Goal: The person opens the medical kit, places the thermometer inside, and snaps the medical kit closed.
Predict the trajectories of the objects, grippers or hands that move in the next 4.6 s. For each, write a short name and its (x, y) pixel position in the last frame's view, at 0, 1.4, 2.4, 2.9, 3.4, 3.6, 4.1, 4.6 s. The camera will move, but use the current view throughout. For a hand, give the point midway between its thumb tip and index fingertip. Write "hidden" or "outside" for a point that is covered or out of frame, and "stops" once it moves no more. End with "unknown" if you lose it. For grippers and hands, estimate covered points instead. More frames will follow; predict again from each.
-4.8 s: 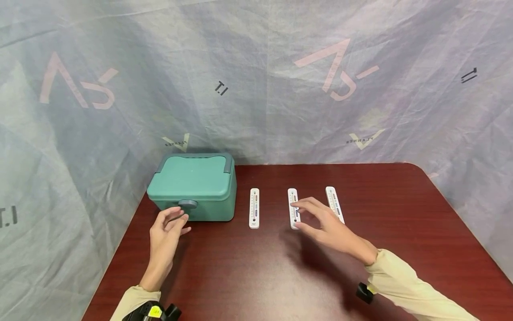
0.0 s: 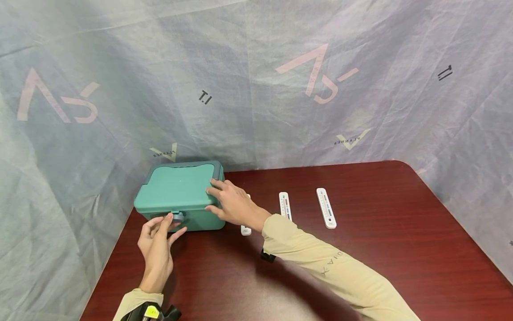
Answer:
left hand: (167, 216) (168, 219) (170, 222) (156, 220) (150, 206) stops

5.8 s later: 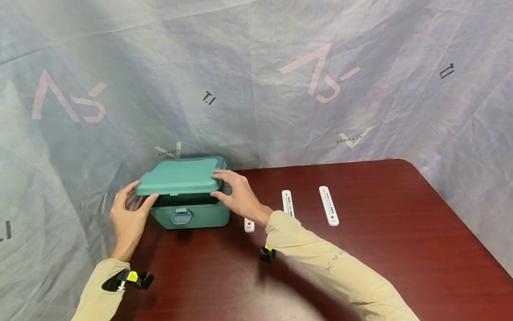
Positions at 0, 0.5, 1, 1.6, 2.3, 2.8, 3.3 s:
left hand: (148, 189) (145, 181) (144, 176) (143, 174) (143, 166) (142, 162) (142, 156)
right hand: (211, 185) (210, 179) (209, 175) (209, 172) (209, 163) (208, 159) (208, 154)

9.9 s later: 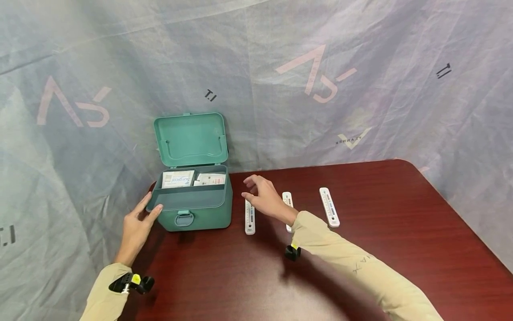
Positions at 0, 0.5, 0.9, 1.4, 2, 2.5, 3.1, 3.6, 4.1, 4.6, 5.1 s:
right hand: (243, 188) (246, 194) (249, 200) (252, 208) (252, 216) (250, 218) (248, 223) (251, 222) (251, 225) (254, 222) (257, 217)

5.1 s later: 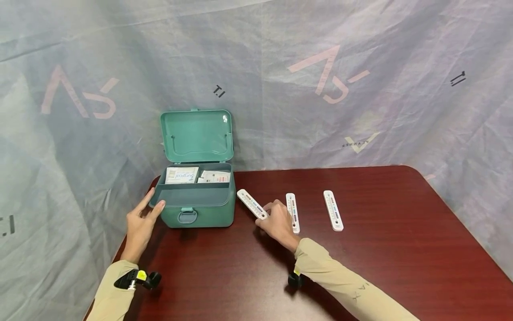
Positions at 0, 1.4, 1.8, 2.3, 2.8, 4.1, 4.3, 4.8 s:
white thermometer: (252, 205) (253, 190) (252, 185) (248, 183) (243, 183) (232, 181) (230, 181) (224, 181)
right hand: (261, 217) (263, 201) (262, 196) (258, 194) (256, 193) (246, 189) (244, 189) (239, 187)

